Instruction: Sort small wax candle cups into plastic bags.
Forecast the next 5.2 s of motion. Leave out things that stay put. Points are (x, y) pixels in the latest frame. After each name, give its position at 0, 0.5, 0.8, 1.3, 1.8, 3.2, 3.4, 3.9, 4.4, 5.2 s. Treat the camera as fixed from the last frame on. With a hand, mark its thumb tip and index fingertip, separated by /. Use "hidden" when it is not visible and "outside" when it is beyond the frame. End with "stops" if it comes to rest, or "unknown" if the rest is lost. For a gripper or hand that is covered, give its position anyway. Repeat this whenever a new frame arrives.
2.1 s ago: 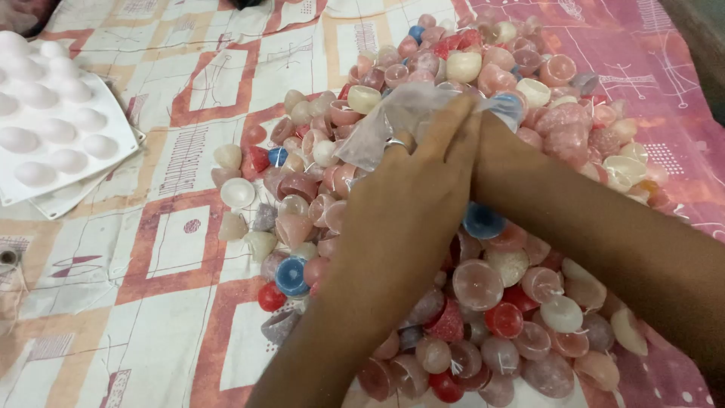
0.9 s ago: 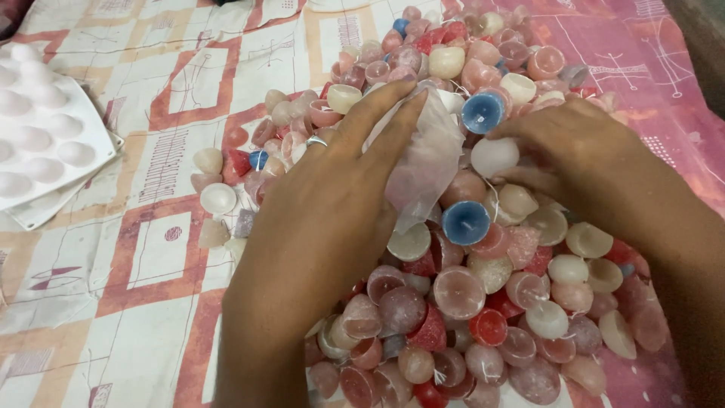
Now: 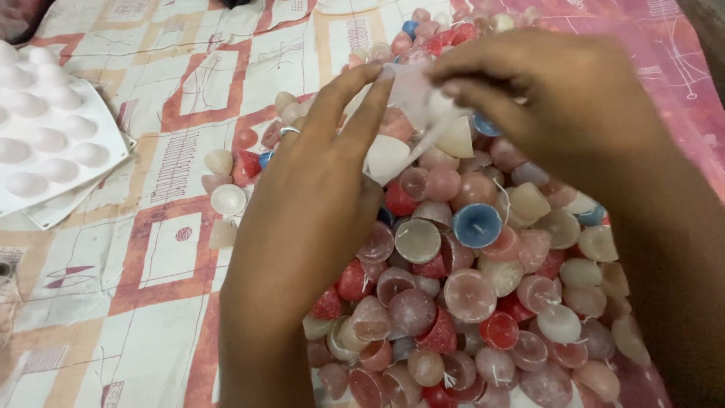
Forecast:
clear zip bag with red strip: (410, 113) (424, 153) (417, 158) (427, 153) (423, 151) (472, 53) (471, 71) (433, 56) (458, 56) (497, 104)
cream wax cup with wick: (455, 138) (479, 139) (489, 142) (410, 154) stops
blue wax cup: (486, 125) (486, 125) (486, 125) (486, 125) (493, 101) (353, 310) stops
left hand: (358, 183)/(385, 77) (362, 202)/(402, 96) (366, 201)/(404, 96) (370, 203)/(405, 101) (366, 205)/(404, 102) unknown
right hand: (452, 86)/(447, 64) (492, 171)/(467, 121) (494, 164)/(481, 99) (516, 83)/(508, 56) (506, 139)/(503, 79) outside (555, 21)/(585, 6) (450, 157)/(468, 113) (478, 154)/(493, 135) (506, 209)/(533, 183)

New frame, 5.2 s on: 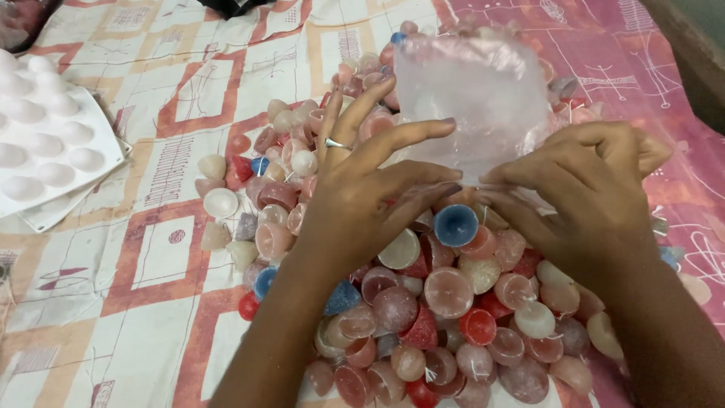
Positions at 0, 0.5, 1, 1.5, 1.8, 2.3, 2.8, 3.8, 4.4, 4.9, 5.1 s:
clear zip bag with red strip: (470, 108) (460, 149) (459, 145) (457, 145) (454, 143) (454, 150) (454, 144) (464, 143) (473, 149) (467, 142) (471, 146)
left hand: (446, 197)/(444, 181) (467, 203)/(456, 181) (451, 197)/(447, 186) (472, 207)/(464, 204) (460, 201)/(459, 195) (477, 206)/(460, 203) (476, 206)/(473, 201) (471, 203)/(450, 211) (478, 221)/(463, 211) (466, 212)/(468, 220) (465, 201)/(467, 213)
right hand: (483, 203)/(505, 179) (493, 202)/(508, 182) (497, 198)/(524, 188) (496, 203)/(520, 182) (500, 203)/(521, 190) (509, 199)/(531, 193) (495, 208)/(518, 195) (495, 211)/(509, 200) (494, 205)/(517, 191) (486, 210)/(507, 200) (487, 210)/(510, 196)

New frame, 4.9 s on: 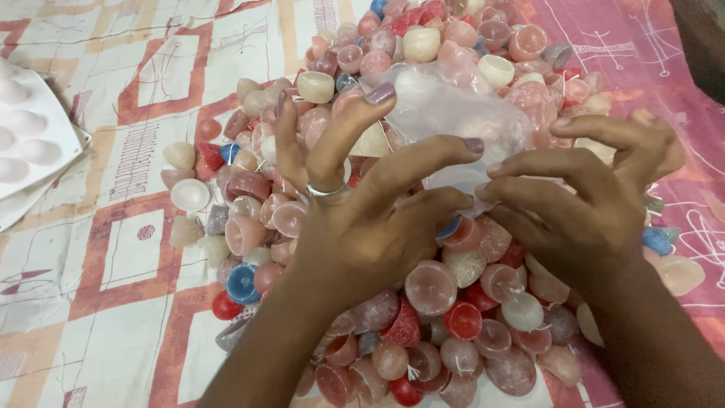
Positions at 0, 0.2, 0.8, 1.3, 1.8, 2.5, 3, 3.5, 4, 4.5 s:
clear zip bag with red strip: (453, 127) (458, 131) (448, 171) (551, 91) (545, 107) (443, 101) (472, 162) (489, 176) (487, 166) (529, 160)
left hand: (453, 206)/(454, 216) (451, 193)/(453, 208) (352, 122)/(287, 39) (406, 200)/(414, 176) (485, 223)/(483, 192) (482, 246)/(495, 217) (541, 328)/(543, 284) (553, 337)/(546, 294) (537, 312)/(547, 274) (544, 323)/(606, 295)
right hand: (475, 201)/(498, 190) (477, 200)/(501, 185) (468, 269)/(472, 276) (545, 165)/(541, 143) (539, 164)/(511, 149) (458, 224)/(452, 186) (441, 195)/(434, 142) (440, 188)/(452, 118) (456, 189)/(475, 115) (509, 150)/(497, 98)

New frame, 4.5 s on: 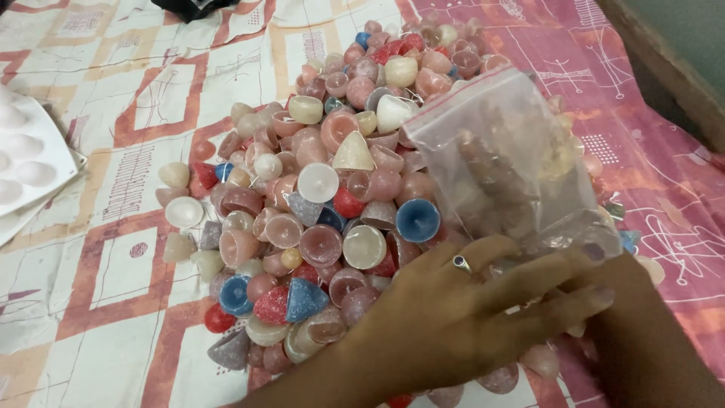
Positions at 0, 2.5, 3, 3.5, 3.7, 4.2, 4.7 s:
clear plastic zip bag: hidden outside outside (561, 286) (376, 174) (410, 184) (461, 191)
right hand: (490, 162)/(478, 117) outside outside outside/(722, 137) (463, 231)/(456, 210) (463, 264)/(487, 226) (487, 273)/(508, 248)

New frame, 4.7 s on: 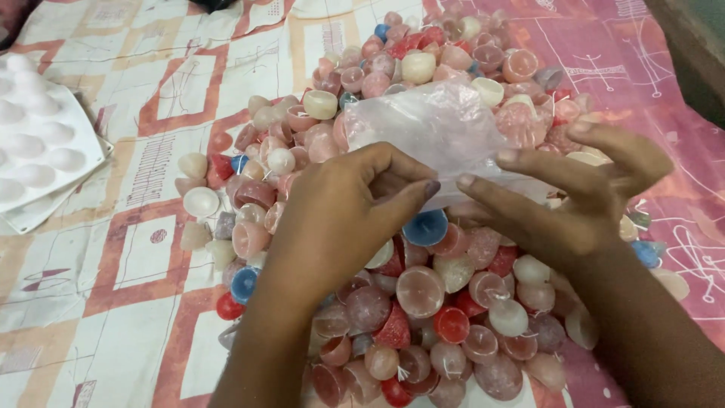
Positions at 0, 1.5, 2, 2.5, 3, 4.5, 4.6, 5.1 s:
clear plastic zip bag: (436, 138) (440, 136) (462, 102) (334, 61) (372, 84) (397, 95) (406, 90) (424, 122)
cream wax cup with wick: hidden (355, 161) (355, 161) (354, 149) (424, 143) (381, 111) (375, 115) (407, 113)
textured pink wax cup: (519, 125) (519, 125) (519, 125) (519, 125) (519, 125) (519, 125) (519, 125) (517, 105)
left hand: (425, 185)/(419, 178) (568, 314)/(577, 267) (471, 189)/(465, 188) (269, 124)/(277, 65) (316, 137)/(334, 66) (360, 154)/(382, 59) (358, 157)/(376, 60) (369, 169)/(406, 94)
right hand: (461, 216)/(478, 191) (473, 215)/(471, 166) (479, 187)/(466, 155) (373, 160)/(360, 119) (435, 178)/(445, 106) (439, 96)/(428, 70) (490, 56)/(476, 37) (515, 134)/(510, 77)

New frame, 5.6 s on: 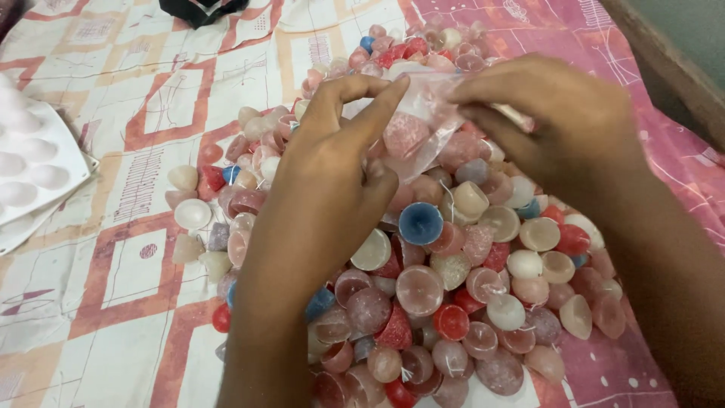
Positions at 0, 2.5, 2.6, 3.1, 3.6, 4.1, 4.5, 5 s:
clear plastic zip bag: (419, 122) (462, 61) (459, 56) (466, 150) (463, 158) (455, 147) (446, 146) (447, 139)
textured pink wax cup: (406, 134) (412, 89) (412, 98) (468, 143) (461, 143) (468, 140) (464, 142) hidden
smooth pink wax cup: hidden (475, 84) (464, 83) (418, 154) (415, 153) (417, 153) (412, 149) hidden
left hand: (375, 163)/(406, 80) (414, 10)/outside (421, 59)/(402, 28) (439, 211)/(436, 178) (432, 194)/(434, 165) (446, 201)/(449, 180) (434, 170)/(439, 154) (441, 181)/(456, 144)
right hand: (459, 115)/(455, 94) (568, 2)/outside (555, 42)/(569, 19) (531, 183)/(541, 163) (501, 198)/(513, 170) (495, 186)/(501, 169) (491, 168)/(503, 155) (477, 167)/(476, 150)

